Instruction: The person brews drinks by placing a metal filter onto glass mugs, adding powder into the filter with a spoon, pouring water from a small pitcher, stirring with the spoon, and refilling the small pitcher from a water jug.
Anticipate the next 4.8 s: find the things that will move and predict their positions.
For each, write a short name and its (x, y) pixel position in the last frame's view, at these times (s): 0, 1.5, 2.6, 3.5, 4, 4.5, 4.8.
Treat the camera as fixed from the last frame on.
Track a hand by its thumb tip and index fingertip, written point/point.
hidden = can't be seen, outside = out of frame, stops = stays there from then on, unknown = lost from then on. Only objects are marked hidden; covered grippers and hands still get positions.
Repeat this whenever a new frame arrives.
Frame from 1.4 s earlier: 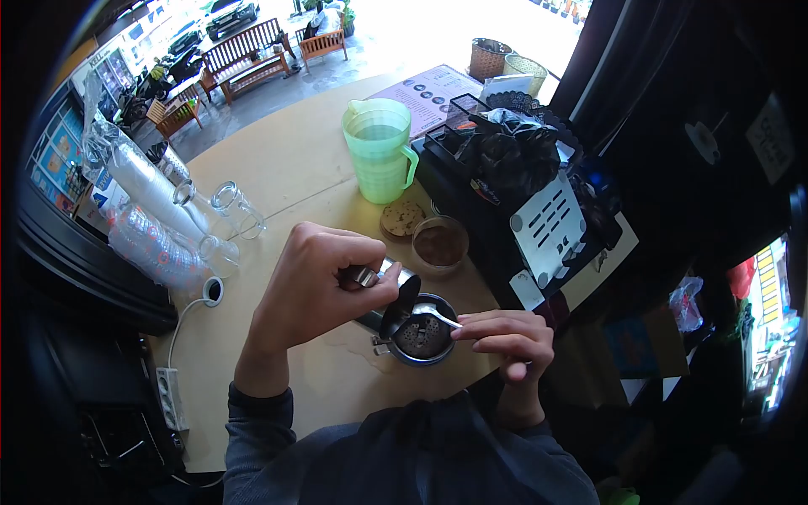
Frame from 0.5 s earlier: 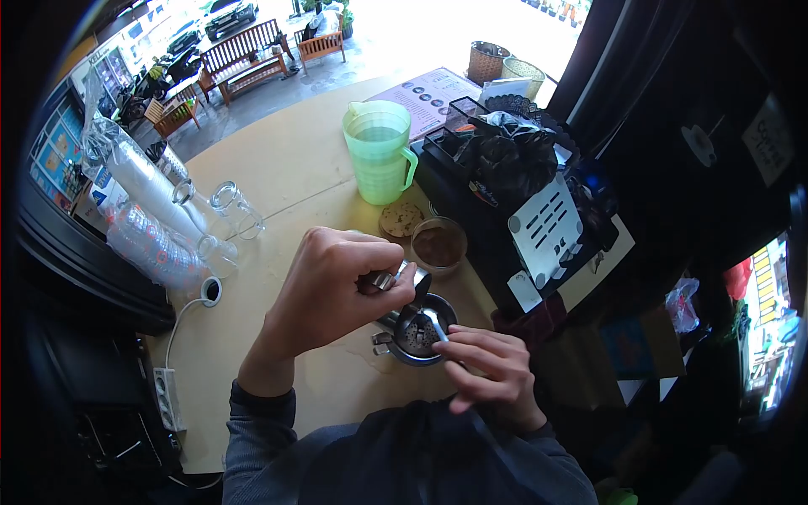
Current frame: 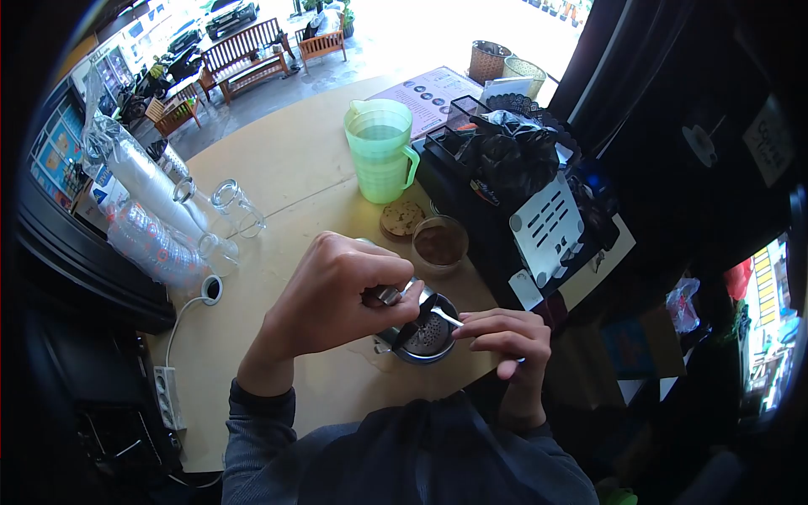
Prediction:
small stainless steel pitcher: (407, 303) (409, 293) (368, 282) stops
metal spoon: (448, 318) (449, 334) (437, 329) stops
left hand: (411, 290)/(374, 297) (411, 289)/(373, 299) (347, 250)/(344, 262) (427, 361)/(414, 282) (431, 358)/(420, 285) (435, 356)/(418, 294) (432, 359)/(413, 294)
right hand: (496, 385)/(473, 342) (543, 341)/(482, 342) (527, 365)/(476, 349) (427, 407)/(449, 366) (453, 375)/(459, 358) (481, 393)/(470, 353) (496, 380)/(473, 351)

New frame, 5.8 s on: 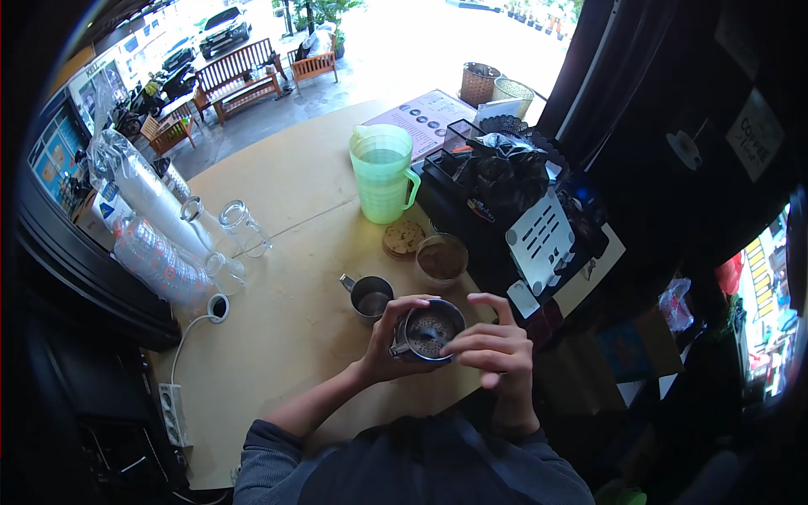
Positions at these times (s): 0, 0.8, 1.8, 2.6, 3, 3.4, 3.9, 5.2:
metal coffee filter cup: hidden hidden (432, 337) (433, 334) (429, 322) (431, 322) (434, 321) (424, 298)
metal spoon: (439, 337) (446, 330) (449, 327) (453, 327) (448, 317) (450, 323) (451, 323) (465, 299)
right hand: (481, 391)/(462, 362) (510, 368)/(470, 344) (507, 373)/(471, 347) (522, 367)/(479, 341) (518, 362)/(477, 338) (511, 376)/(482, 348) (507, 374)/(480, 350) (545, 362)/(508, 335)

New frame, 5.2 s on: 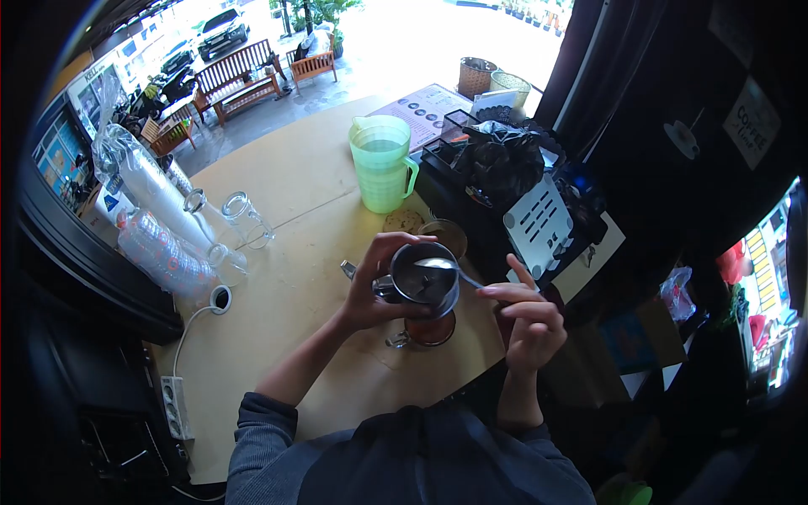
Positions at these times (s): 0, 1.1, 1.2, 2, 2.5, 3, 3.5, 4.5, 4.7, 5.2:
metal coffee filter cup: (423, 276) (368, 275) (367, 276) (310, 276) (279, 279) stops
metal spoon: (463, 275) (401, 277) (400, 273) (296, 254) stops
glass mug of brown drink: (428, 328) (428, 328) (428, 328) (424, 329) (420, 331) (414, 315) (383, 268) (337, 216) (330, 211) (321, 190)
left hand: (430, 314)/(416, 237) (380, 300)/(358, 249) (380, 301)/(358, 250) (317, 303)/(287, 263) (290, 319)/(249, 294) (373, 340)/(362, 304) (346, 321)/(336, 293) (202, 267)/(210, 246) (204, 251)/(214, 232) (300, 213)/(300, 196)
right hand: (544, 332)/(506, 309) (428, 264)/(413, 260) (430, 267)/(417, 255) (408, 351)/(435, 303) (405, 347)/(432, 305) (401, 333)/(427, 290) (374, 293)/(399, 249) (333, 239)/(351, 204) (326, 234)/(342, 202) (315, 209)/(331, 183)

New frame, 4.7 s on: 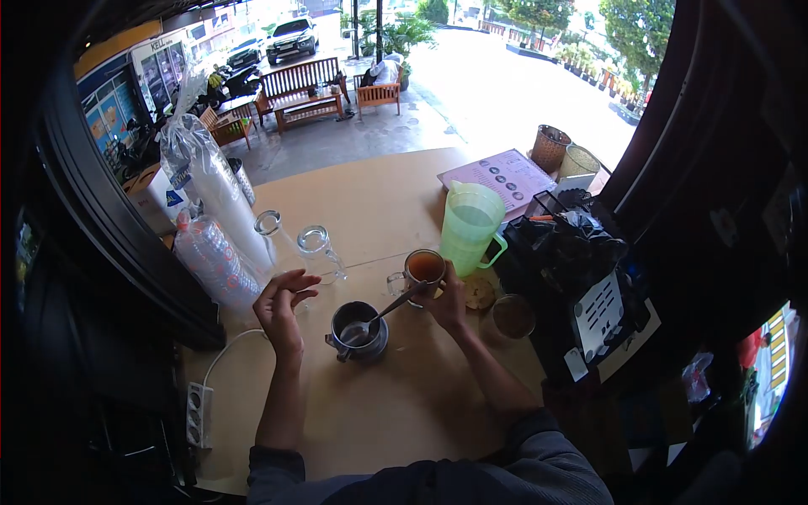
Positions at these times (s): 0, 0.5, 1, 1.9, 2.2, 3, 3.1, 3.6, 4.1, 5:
glass mug of brown drink: (423, 275) (412, 250) (408, 233) (420, 207) (422, 205) (429, 206) stops
clear glass mug: (321, 254) (321, 254) (321, 254) (321, 254) (321, 254) (321, 254) (321, 254) (321, 254) (327, 259) (478, 362)
left hand: (285, 288)/(300, 271) (381, 264)/(381, 245) (381, 237)/(381, 233) (396, 212)/(395, 211) (398, 210)/(396, 207) (398, 213)/(393, 185) (393, 211)/(387, 182) (319, 243)/(322, 220) (335, 250)/(330, 239) (435, 339)/(460, 334)
right hand: (408, 292)/(429, 264) (398, 263)/(418, 240) (393, 244)/(415, 219) (402, 217)/(432, 197) (403, 215)/(434, 199) (405, 218)/(448, 209) (402, 227)/(440, 219) (405, 305)/(407, 274) (419, 353)/(402, 323) (435, 422)/(512, 346)

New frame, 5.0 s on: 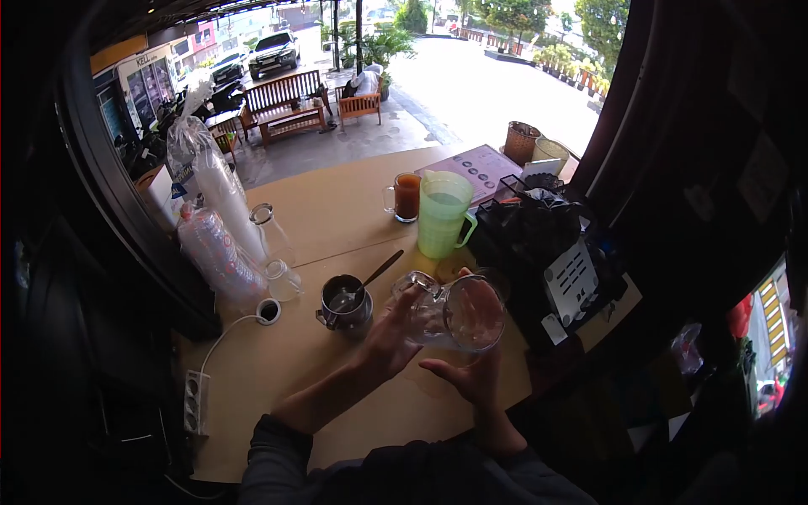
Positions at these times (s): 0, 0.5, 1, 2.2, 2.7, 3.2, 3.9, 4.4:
metal coffee filter cup: (345, 300) (345, 300) (345, 300) (454, 313) (457, 327) (456, 334) stops
metal spoon: (370, 279) (370, 279) (370, 279) (488, 308) (493, 329) (477, 330) (511, 289) (493, 278)
clear glass mug: (452, 312) (472, 332) (453, 333) (448, 349) (441, 350) stops
left hand: (409, 285)/(432, 285) (412, 310)/(417, 291) (354, 314)/(326, 257) (450, 345)/(454, 276) (455, 359)/(463, 298) (463, 363)/(453, 302) (459, 363)/(448, 306) (455, 366)/(444, 309)
right hand: (414, 362)/(476, 286) (448, 347)/(482, 308) (433, 349)/(463, 313) (436, 363)/(459, 314) (520, 328)/(513, 315) (488, 350)/(491, 343) (530, 278)/(523, 283) (505, 254)/(506, 264)

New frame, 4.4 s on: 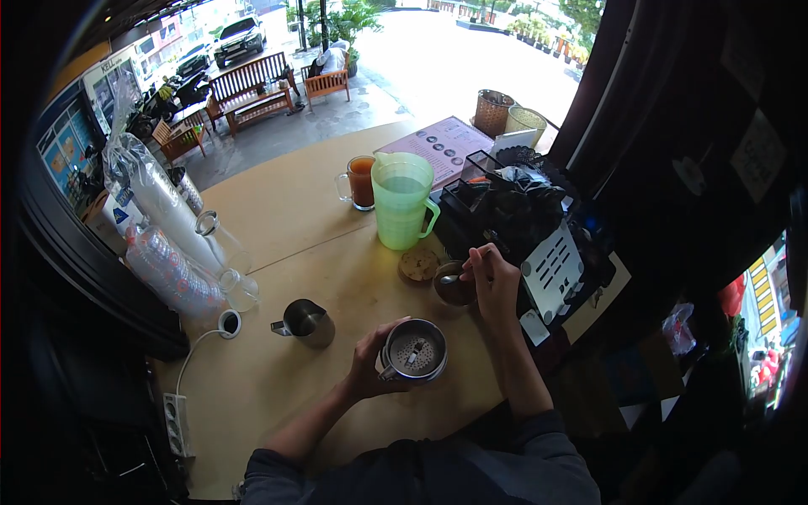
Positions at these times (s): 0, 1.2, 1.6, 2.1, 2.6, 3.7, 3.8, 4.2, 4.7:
small stainless steel pitcher: (308, 323) (308, 323) (308, 323) (308, 323) (309, 314) (413, 324) (414, 325) (414, 323) (404, 329)
metal spoon: (460, 276) (487, 297) (458, 340) (440, 341) (441, 340) (471, 350) (468, 351) (467, 349) (441, 337)
left hand: (420, 382)/(402, 320) (421, 381)/(405, 320) (424, 389)/(400, 315) (271, 308)/(276, 315) (275, 285)/(279, 305) (418, 289)/(386, 313) (418, 288)/(387, 313) (427, 296)/(393, 320) (401, 284)/(371, 314)
right hand: (472, 251)/(473, 262) (544, 288)/(524, 291) (519, 343)/(491, 336) (470, 355)/(469, 347) (484, 345)/(468, 343) (529, 347)/(507, 346) (528, 347)/(507, 347) (525, 341)/(505, 341) (502, 342)/(472, 337)

